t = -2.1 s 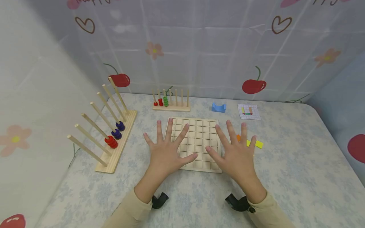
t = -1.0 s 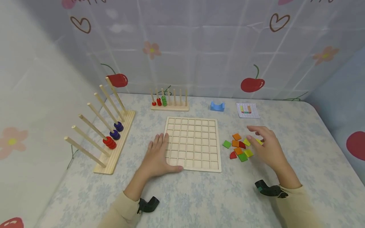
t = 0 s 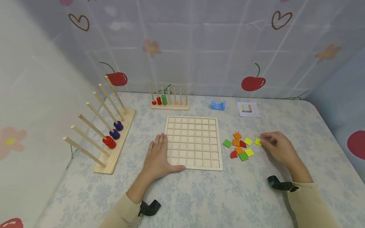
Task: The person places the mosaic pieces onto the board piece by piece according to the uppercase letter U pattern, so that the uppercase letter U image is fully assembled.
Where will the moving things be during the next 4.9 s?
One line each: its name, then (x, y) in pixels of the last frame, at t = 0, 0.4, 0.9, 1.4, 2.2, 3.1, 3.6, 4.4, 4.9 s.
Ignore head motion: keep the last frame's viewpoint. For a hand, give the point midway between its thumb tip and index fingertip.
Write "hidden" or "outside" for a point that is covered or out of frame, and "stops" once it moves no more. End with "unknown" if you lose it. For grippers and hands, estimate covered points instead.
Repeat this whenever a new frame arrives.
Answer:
yellow square tile: (258, 142) (259, 141) (257, 138) (229, 130) (189, 124) (178, 124) stops
right hand: (262, 139) (260, 142) (258, 138) (232, 130) (192, 122) (179, 123) (179, 124) (185, 125) (218, 130)

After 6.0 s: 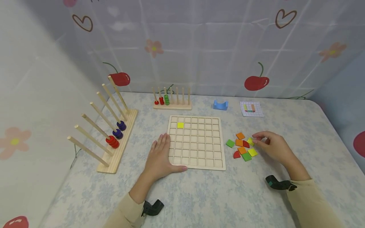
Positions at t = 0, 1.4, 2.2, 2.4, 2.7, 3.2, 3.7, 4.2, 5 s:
yellow square tile: (250, 141) (253, 139) (208, 130) (198, 129) (189, 128) (180, 130) stops
right hand: (254, 139) (255, 138) (211, 129) (201, 128) (191, 127) (182, 129) (182, 132) (197, 132) (249, 140)

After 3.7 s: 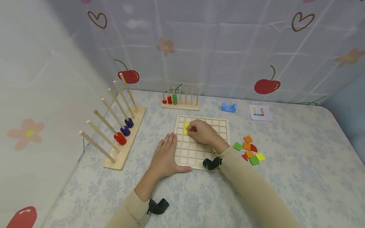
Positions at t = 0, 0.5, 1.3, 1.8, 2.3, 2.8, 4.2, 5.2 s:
yellow square tile: (260, 156) (260, 156) (260, 156) (260, 156) (260, 156) (260, 156) (248, 142) (189, 134)
right hand: (189, 132) (204, 133) (257, 144) (265, 150) (263, 154) (263, 155) (249, 143) (191, 134)

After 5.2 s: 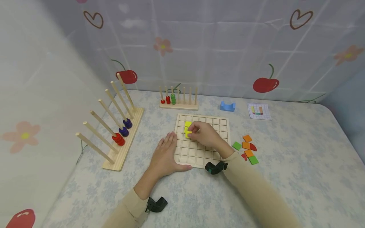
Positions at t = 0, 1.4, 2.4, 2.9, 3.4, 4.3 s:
right hand: (190, 134) (189, 140) (249, 143) (256, 147) (254, 148) (258, 147)

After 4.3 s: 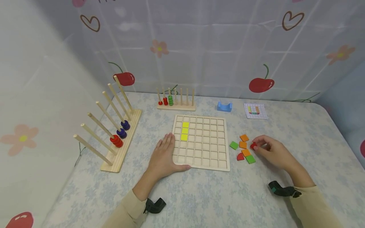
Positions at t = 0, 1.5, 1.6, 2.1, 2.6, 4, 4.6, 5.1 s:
red quarter-circle tile: (254, 146) (215, 133) (213, 133) (203, 133) (191, 137) (184, 144) stops
right hand: (255, 146) (215, 135) (213, 135) (202, 133) (191, 136) (183, 142) (186, 144) (212, 139)

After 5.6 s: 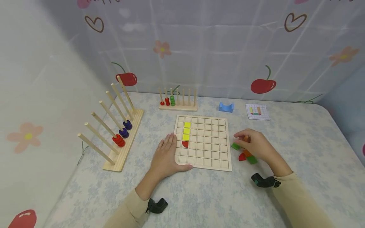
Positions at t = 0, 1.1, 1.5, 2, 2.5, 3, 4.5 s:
green square tile: (236, 146) (235, 145) (232, 141) (209, 141) (195, 142) (192, 143) (193, 145)
right hand: (236, 140) (236, 146) (234, 141) (210, 140) (196, 142) (193, 143) (253, 154)

